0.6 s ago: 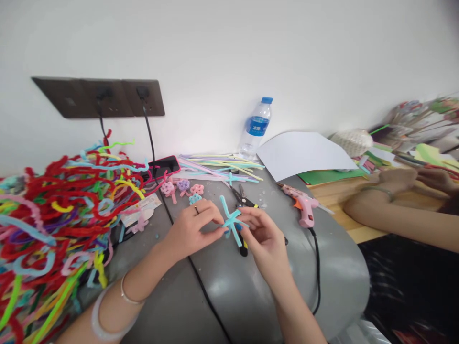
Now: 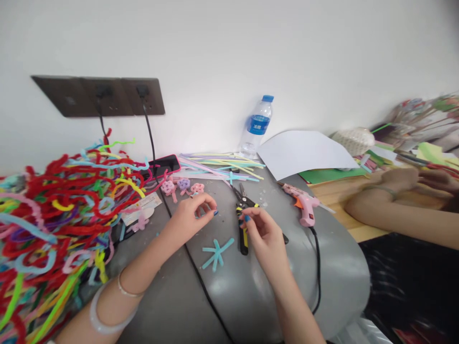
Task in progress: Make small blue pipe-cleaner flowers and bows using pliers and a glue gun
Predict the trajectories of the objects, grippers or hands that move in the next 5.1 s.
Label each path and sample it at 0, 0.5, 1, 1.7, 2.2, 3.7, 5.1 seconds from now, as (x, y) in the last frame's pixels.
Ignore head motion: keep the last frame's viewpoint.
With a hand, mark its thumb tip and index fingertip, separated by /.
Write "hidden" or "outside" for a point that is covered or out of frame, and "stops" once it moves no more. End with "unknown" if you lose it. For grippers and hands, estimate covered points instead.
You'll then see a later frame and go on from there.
light blue pipe-cleaner star: (217, 252) (215, 250) (235, 221) (228, 214) (232, 218) (233, 218) (231, 223)
left hand: (212, 212)/(216, 211) (216, 221)/(219, 221) (221, 225)/(224, 220) (221, 219)/(225, 223) (224, 227)/(222, 228) (221, 221)/(226, 226) (209, 218)/(212, 218)
right hand: (245, 217)/(242, 215) (232, 242)/(225, 247) (246, 215)/(241, 215) (233, 215)/(232, 217) (235, 215)/(237, 219) (230, 214)/(239, 223) (236, 220)/(234, 220)

